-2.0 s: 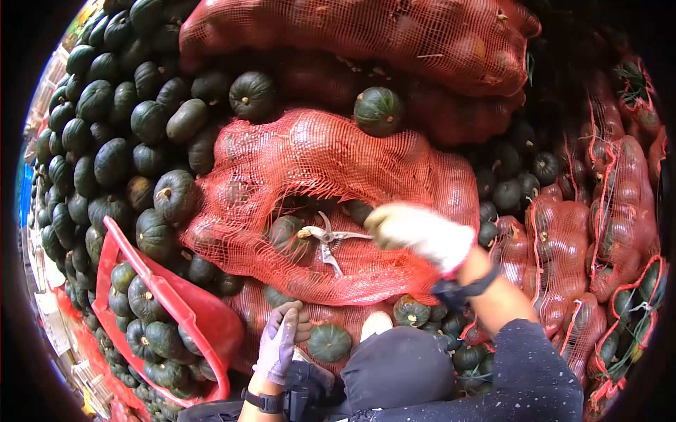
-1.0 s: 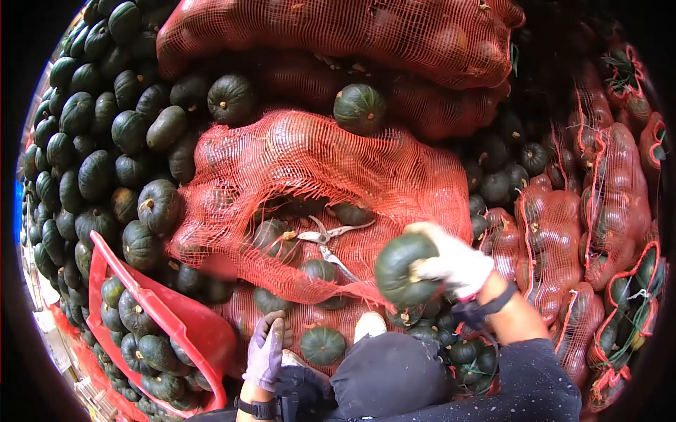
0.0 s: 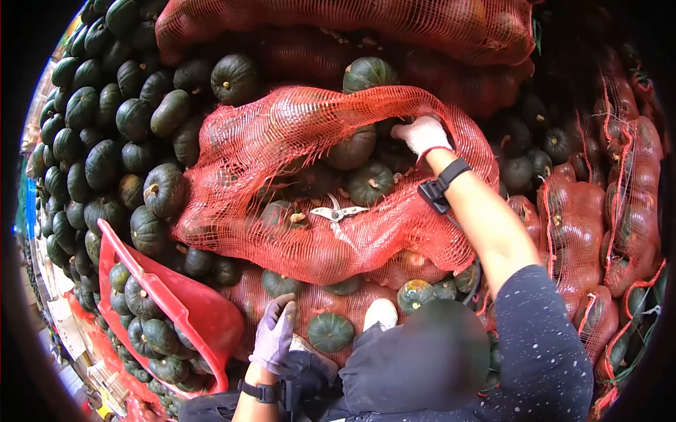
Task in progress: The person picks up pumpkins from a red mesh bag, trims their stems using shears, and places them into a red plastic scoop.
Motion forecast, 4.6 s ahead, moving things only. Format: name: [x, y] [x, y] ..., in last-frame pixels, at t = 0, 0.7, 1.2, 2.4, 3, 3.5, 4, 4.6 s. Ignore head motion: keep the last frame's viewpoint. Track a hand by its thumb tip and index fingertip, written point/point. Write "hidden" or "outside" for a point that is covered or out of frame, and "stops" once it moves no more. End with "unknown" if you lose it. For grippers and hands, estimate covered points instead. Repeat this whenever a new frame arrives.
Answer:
metal pruning shears: [336, 215] [336, 215] [336, 215] [336, 215] [319, 217] [332, 235] [325, 192] [220, 333]
green pumpkin with yellow patch: [399, 150] [451, 212] hidden hidden hidden hidden hidden hidden
dark green pumpkin: hidden hidden hidden [377, 216] [249, 304] [240, 332] [220, 333] [228, 319]
left hand: [291, 306]/[293, 297] [290, 306]/[290, 297] [291, 309]/[291, 300] [288, 308]/[285, 295] [207, 304]/[247, 282] [203, 311]/[243, 303] [179, 317]/[213, 297] [185, 308]/[214, 291]
right hand: [396, 133]/[411, 130] [495, 193]/[470, 174] [441, 126]/[448, 127] [398, 186]/[359, 190] [331, 227]/[329, 198] [343, 237]/[338, 217] [361, 247]/[342, 142] [259, 342]/[242, 311]

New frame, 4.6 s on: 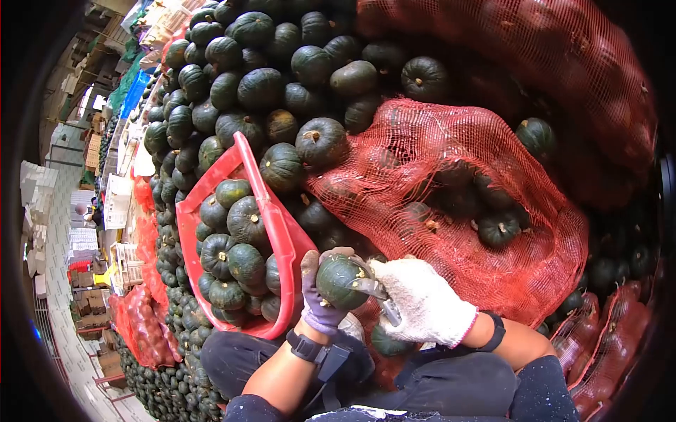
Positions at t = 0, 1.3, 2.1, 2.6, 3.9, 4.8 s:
metal pruning shears: [376, 289] [464, 265] [494, 253] [494, 253] [472, 261] [390, 290]
dark green pumpkin: [342, 281] [363, 299] hidden hidden hidden hidden
ribbed green pumpkin: [499, 228] [499, 228] [491, 222] [510, 252] [372, 307] [362, 290]
left hand: [302, 252]/[346, 251] [360, 302]/[361, 258] [344, 303]/[350, 272] [379, 297]/[386, 285] [341, 274]/[383, 270] [324, 271]/[370, 263]
right hand: [373, 313]/[373, 280] [472, 277]/[472, 242] [482, 225]/[514, 203] [538, 241]/[503, 231] [474, 281]/[480, 249] [407, 299]/[401, 282]

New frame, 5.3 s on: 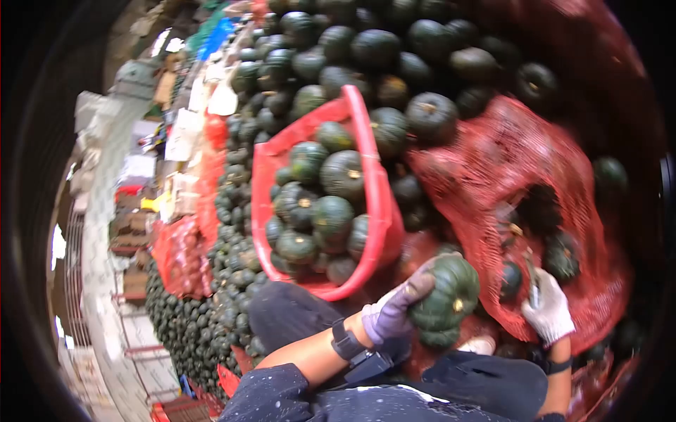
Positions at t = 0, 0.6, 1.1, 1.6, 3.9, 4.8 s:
metal pruning shears: [533, 285] [572, 244] stops
ribbed green pumpkin: [446, 291] [265, 214] hidden hidden hidden hidden
dark green pumpkin: [562, 256] [559, 258] [553, 284] hidden hidden hidden
dark green pumpkin: hidden hidden hidden hidden [599, 247] [587, 321]
left hand: [424, 275]/[455, 258] [260, 211]/[263, 202] [455, 306]/[461, 274] [442, 284]/[443, 263] [439, 307]/[443, 274] [439, 307]/[444, 277]
right hand: [531, 298]/[535, 269] [578, 254]/[574, 254] [554, 300]/[576, 267] [623, 187]/[636, 159] [599, 254]/[600, 250] [605, 321]/[608, 303]

